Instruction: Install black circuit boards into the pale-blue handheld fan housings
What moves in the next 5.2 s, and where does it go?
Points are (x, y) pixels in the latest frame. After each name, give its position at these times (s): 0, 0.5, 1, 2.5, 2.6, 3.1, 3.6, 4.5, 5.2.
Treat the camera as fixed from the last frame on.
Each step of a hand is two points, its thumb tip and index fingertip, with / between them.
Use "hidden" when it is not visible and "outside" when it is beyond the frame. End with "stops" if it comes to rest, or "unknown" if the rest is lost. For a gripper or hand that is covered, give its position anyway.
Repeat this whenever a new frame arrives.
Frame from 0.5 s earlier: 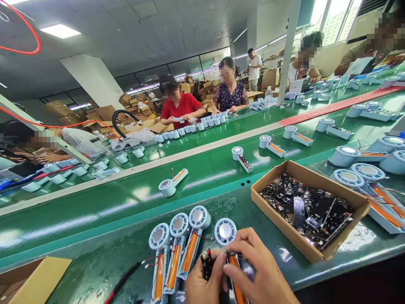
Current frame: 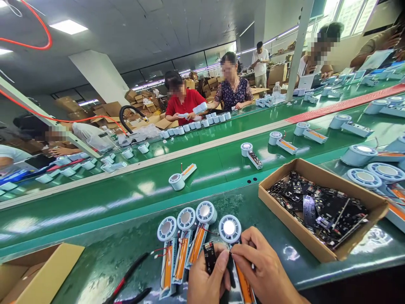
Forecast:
black circuit board: (210, 258) (209, 254) hidden (223, 263) (222, 264) (223, 264) (223, 265) (223, 269) (224, 265)
left hand: (226, 249)/(226, 255) (224, 247)/(222, 268) unknown
right hand: (239, 252)/(231, 257) (235, 253)/(228, 258) (238, 253)/(229, 260) (243, 260)/(234, 264) (236, 260)/(227, 266) (231, 253)/(229, 264) (232, 261)/(224, 266) (233, 254)/(230, 264) (263, 265)/(254, 252)

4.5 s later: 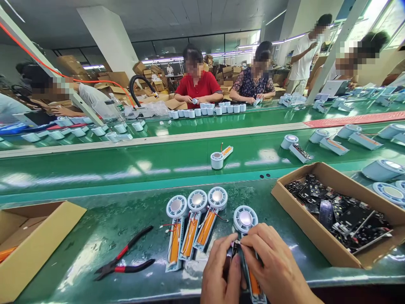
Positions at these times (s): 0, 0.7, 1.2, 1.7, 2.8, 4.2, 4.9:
black circuit board: (232, 254) (234, 250) hidden hidden (237, 249) (243, 246) hidden
right hand: (248, 241)/(243, 251) (279, 257)/(271, 243) (264, 260)/(256, 256) (264, 242)/(256, 238) (255, 250)/(245, 256) (257, 247)/(249, 255) (257, 246)/(250, 258)

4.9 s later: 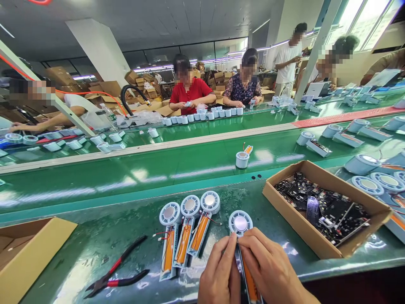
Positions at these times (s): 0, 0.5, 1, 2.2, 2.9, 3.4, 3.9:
pale-blue handheld fan housing: (245, 251) (245, 251) (248, 251) (249, 248) (253, 245) stops
black circuit board: hidden hidden (262, 228) (262, 251) (263, 254) (255, 251) (263, 260)
left hand: (228, 261)/(235, 237) (225, 260)/(235, 234) (257, 258)/(250, 213) (244, 244)/(237, 207) (239, 240)/(230, 215) (247, 239)/(229, 212) (249, 238)/(229, 211)
right hand: (247, 246)/(242, 258) (252, 241)/(243, 244) (261, 231)/(243, 219) (262, 258)/(252, 247) (255, 254)/(254, 243) (256, 257)/(253, 238) (273, 286)/(262, 266)

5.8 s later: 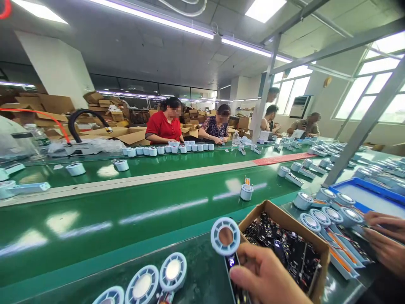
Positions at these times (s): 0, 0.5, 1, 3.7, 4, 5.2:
pale-blue handheld fan housing: (233, 263) (200, 199) (208, 193) (237, 198) stops
black circuit board: (236, 275) (202, 205) (210, 198) (240, 204) stops
right hand: (227, 274)/(226, 270) (199, 200)/(202, 202) (207, 197)/(208, 197) outside outside outside

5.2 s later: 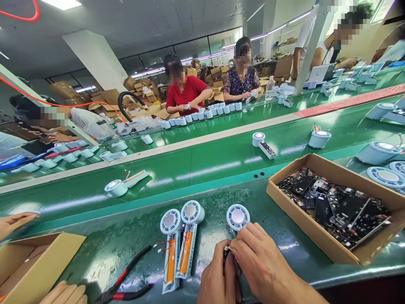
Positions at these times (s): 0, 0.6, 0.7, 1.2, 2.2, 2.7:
left hand: (232, 251)/(237, 247) (232, 246)/(233, 241) (232, 246)/(232, 239) (231, 249)/(229, 233) unknown
right hand: (238, 250)/(237, 262) (271, 236)/(261, 226) (271, 241)/(260, 224) (244, 239)/(243, 241) (236, 257)/(234, 264) (235, 249)/(238, 264)

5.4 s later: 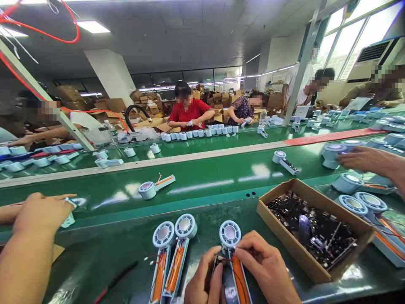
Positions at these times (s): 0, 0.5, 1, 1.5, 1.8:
black circuit board: (218, 263) (220, 268) (226, 264) stops
left hand: (219, 262)/(218, 249) (219, 269)/(224, 252) (220, 272)/(225, 252) stops
right hand: (237, 250)/(236, 258) (234, 260)/(230, 275) (232, 262)/(231, 282) (231, 267)/(233, 286) (230, 266)/(230, 284)

